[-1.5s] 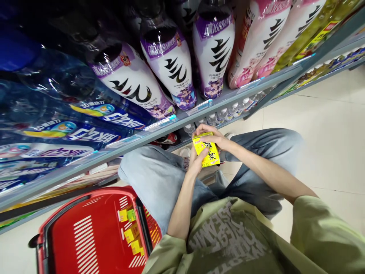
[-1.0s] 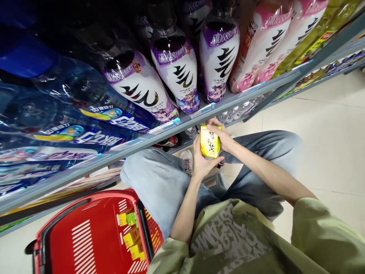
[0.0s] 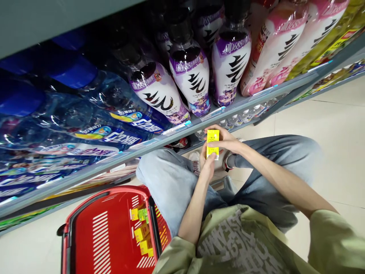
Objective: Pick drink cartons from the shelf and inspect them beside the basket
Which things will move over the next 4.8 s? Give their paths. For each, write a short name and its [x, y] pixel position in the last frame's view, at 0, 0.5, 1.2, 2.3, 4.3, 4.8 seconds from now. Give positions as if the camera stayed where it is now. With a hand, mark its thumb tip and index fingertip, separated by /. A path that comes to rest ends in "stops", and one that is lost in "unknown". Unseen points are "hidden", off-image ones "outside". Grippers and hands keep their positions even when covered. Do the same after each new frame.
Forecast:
left hand: [216, 151]/[211, 138] [218, 152]/[213, 139] [216, 151]/[214, 140] [207, 148]/[223, 154] [208, 147]/[221, 149] [218, 149]/[211, 146]
right hand: [208, 146]/[205, 131] [207, 138]/[206, 132] [207, 138]/[205, 135] [214, 129]/[205, 138] [213, 128]/[209, 137] [211, 132]/[207, 130]

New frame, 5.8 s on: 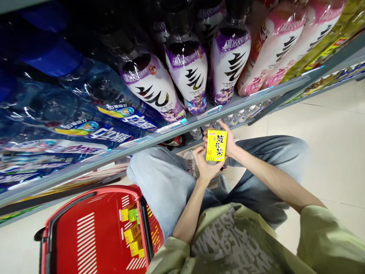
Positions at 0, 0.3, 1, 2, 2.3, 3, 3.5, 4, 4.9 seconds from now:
yellow chrysanthemum tea carton: [216, 145] [216, 146] [211, 149] [208, 148] [207, 154] [207, 158] [206, 159] [206, 160] [192, 149]
left hand: [224, 157]/[206, 148] [225, 157]/[206, 148] [220, 155]/[205, 148] [195, 148]/[204, 144] [196, 149]/[204, 146] [199, 149]/[204, 148] [199, 151]/[204, 149] [199, 151]/[203, 149] [182, 157]/[184, 146]
right hand: [220, 118]/[210, 130] [219, 118]/[208, 132] [214, 130]/[200, 145] [207, 143]/[202, 141] [201, 153]/[194, 152] [198, 157]/[191, 156] [196, 157]/[192, 154] [196, 156]/[192, 155] [201, 156]/[193, 133]

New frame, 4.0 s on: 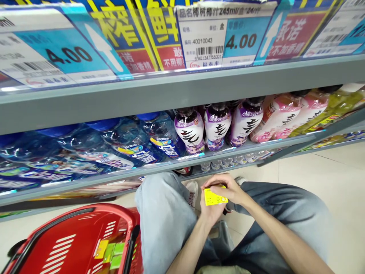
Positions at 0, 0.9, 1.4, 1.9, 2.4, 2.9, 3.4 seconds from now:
yellow chrysanthemum tea carton: [216, 196] [205, 181] [204, 191] [170, 196] [157, 198] [155, 195] [144, 208]
left hand: [208, 185]/[213, 184] [194, 188]/[196, 177] [213, 203]/[190, 192] unknown
right hand: [209, 190]/[205, 188] [214, 192]/[209, 166] [218, 189]/[196, 179] [189, 165]/[157, 180] [166, 169]/[132, 188] [160, 170]/[133, 181] [140, 200]/[129, 186]

